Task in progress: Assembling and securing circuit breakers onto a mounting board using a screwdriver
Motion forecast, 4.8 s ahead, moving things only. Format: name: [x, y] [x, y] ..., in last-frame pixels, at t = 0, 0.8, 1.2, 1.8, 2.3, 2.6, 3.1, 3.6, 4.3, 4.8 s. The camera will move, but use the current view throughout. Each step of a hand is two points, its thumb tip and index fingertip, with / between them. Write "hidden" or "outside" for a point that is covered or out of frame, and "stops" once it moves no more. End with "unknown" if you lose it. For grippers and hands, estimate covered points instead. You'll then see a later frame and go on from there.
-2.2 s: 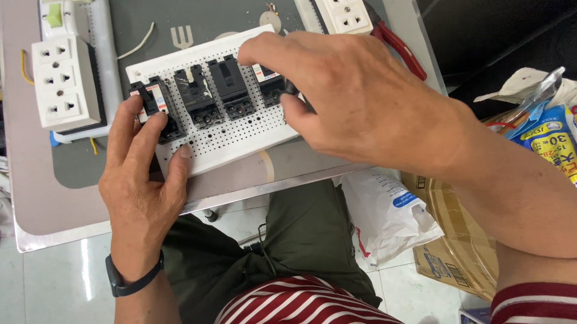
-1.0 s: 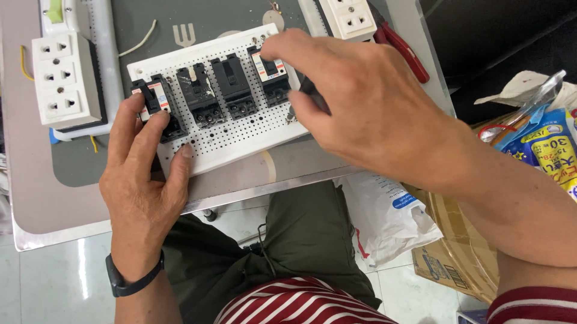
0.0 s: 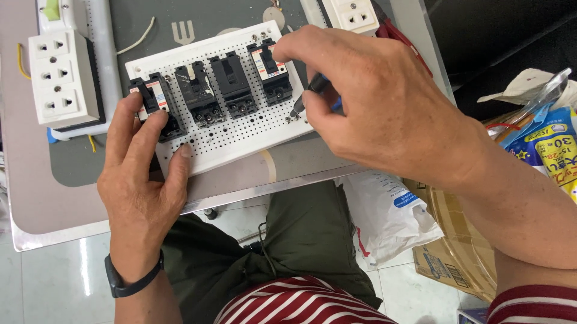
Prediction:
black screwdriver with blue cap: [317, 86] [313, 107] [316, 109] [332, 82] [341, 75] [338, 77] [341, 75] [344, 89] [338, 145] [336, 122]
small metal screw: [288, 120] [288, 120] [288, 120] [288, 120] [288, 120] [288, 120] [288, 120] [288, 120] [285, 120] [282, 106]
right hand: [320, 87]/[281, 57] [288, 108]/[254, 86] [306, 106]/[248, 75] [327, 81]/[306, 46] [339, 65]/[329, 36] [336, 74]/[325, 42] [337, 70]/[328, 40] [335, 82]/[329, 65] [336, 146]/[343, 140] [333, 123]/[341, 117]

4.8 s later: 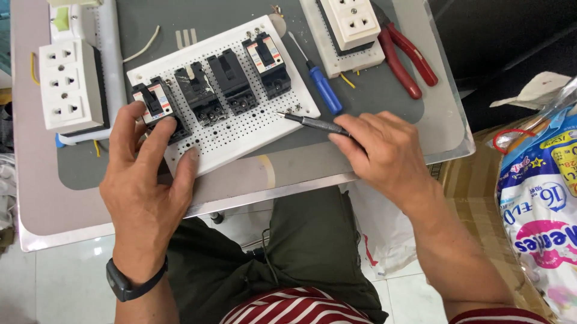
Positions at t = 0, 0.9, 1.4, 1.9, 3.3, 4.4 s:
white perforated board with circuit breakers: [223, 98] [225, 91] [223, 89] [220, 89] [212, 90] [211, 91]
black screwdriver with blue cap: [335, 129] [395, 62] [348, 58] [353, 51] [317, 65] [301, 55]
small metal screw: [280, 112] [334, 31] [309, 69] [305, 66] hidden hidden
left hand: [187, 146]/[170, 126] [271, 139]/[271, 126] [235, 152]/[236, 144] [231, 153]/[230, 145] [229, 153]/[225, 146] [228, 155]/[225, 146]
right hand: [332, 130]/[340, 124] [387, 69]/[405, 59] [347, 45]/[353, 32] [353, 40]/[359, 27] [311, 56]/[317, 40] [302, 37]/[286, 14]

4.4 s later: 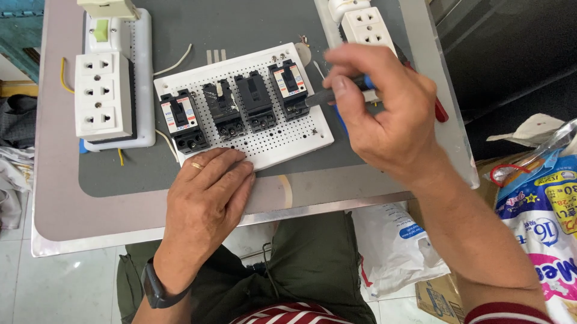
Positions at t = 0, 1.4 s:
black screwdriver with blue cap: [340, 91] [296, 57]
right hand: [343, 75]/[332, 55] [286, 53]/[316, 72]

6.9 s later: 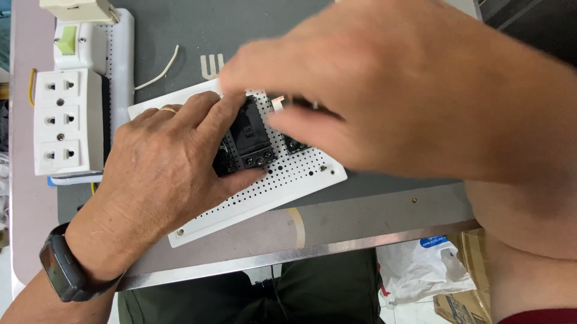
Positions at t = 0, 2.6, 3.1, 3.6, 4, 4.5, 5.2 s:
white perforated board with circuit breakers: [236, 153] [234, 154] [233, 154] [236, 153] [229, 164] [236, 158] [232, 160]
left hand: [265, 176]/[239, 90] [262, 175]/[233, 96] [263, 171]/[230, 102] [266, 171]/[228, 104] [262, 175]/[226, 112] [209, 213]/[145, 167] [206, 218]/[162, 182]

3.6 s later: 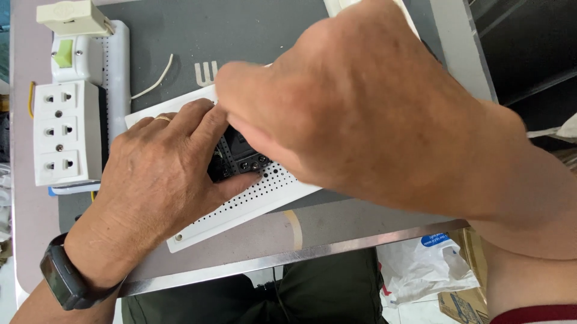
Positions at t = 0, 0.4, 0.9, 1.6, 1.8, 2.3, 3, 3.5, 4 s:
white perforated board with circuit breakers: [233, 157] [226, 169] [232, 163] [229, 165] stops
black screwdriver with blue cap: hidden hidden [325, 130] [319, 125] hidden hidden hidden [284, 113] hidden
left hand: [263, 175]/[223, 110] [259, 179]/[222, 118] [207, 218]/[143, 175] [204, 223]/[160, 189] [206, 221]/[167, 190] [206, 219]/[171, 192] [203, 221]/[175, 196] stops

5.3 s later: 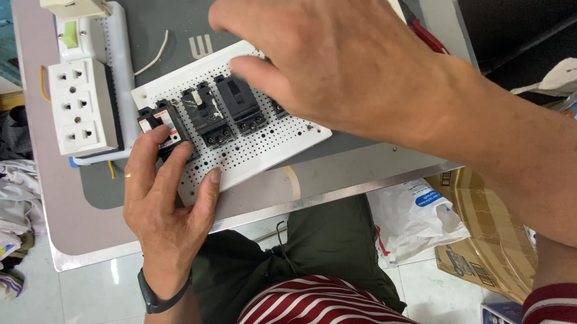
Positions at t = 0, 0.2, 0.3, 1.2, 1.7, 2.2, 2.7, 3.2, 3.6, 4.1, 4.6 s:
right hand: [241, 58]/[251, 44] [272, 65]/[216, 58] [251, 60]/[260, 52] [256, 40]/[256, 45] [272, 60]/[229, 69] [281, 74]/[245, 64] [244, 68]/[250, 58] [247, 65]/[255, 51] [261, 82]/[252, 79] [264, 53]/[260, 47] [266, 78]/[240, 63]

